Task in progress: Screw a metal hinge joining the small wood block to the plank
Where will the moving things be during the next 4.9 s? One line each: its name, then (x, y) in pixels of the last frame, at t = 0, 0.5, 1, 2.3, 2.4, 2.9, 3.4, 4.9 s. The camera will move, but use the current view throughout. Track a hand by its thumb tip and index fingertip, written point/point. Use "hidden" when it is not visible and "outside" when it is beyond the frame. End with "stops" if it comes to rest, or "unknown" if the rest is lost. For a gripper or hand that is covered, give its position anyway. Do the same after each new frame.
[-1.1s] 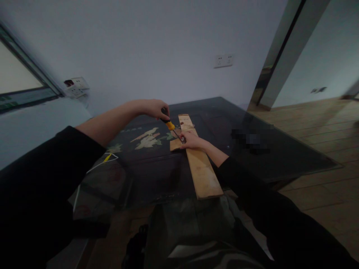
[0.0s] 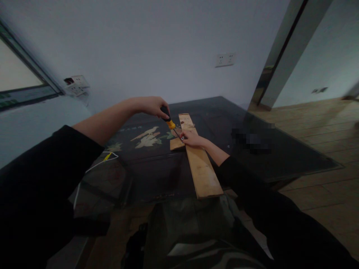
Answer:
black and yellow screwdriver: (171, 124) (169, 122) (170, 103) (224, 133) (226, 133) (228, 138) stops
wooden plank with hinged block: (196, 152) (196, 152) (196, 152) (196, 152) (196, 152) (198, 149) (204, 144) (210, 138)
left hand: (168, 119)/(169, 117) (166, 118)/(167, 114) (167, 102)/(166, 97) (199, 166)/(198, 148) (204, 178)/(199, 156) (212, 196)/(204, 167) (223, 187)/(213, 161) (225, 177)/(220, 157)
right hand: (184, 141)/(180, 139) (183, 140)/(180, 139) (185, 127)/(181, 128) (223, 131)/(222, 127) (224, 134)/(223, 130) (227, 140)/(226, 137) stops

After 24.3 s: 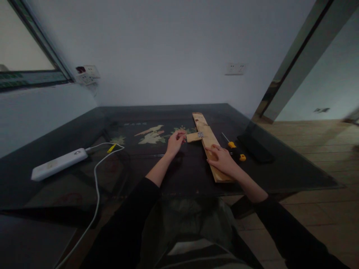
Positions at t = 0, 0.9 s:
wooden plank with hinged block: (210, 143) (196, 145)
left hand: (182, 137)/(185, 135) (186, 144)/(188, 137)
right hand: (208, 159)/(205, 148) (191, 164)/(189, 155)

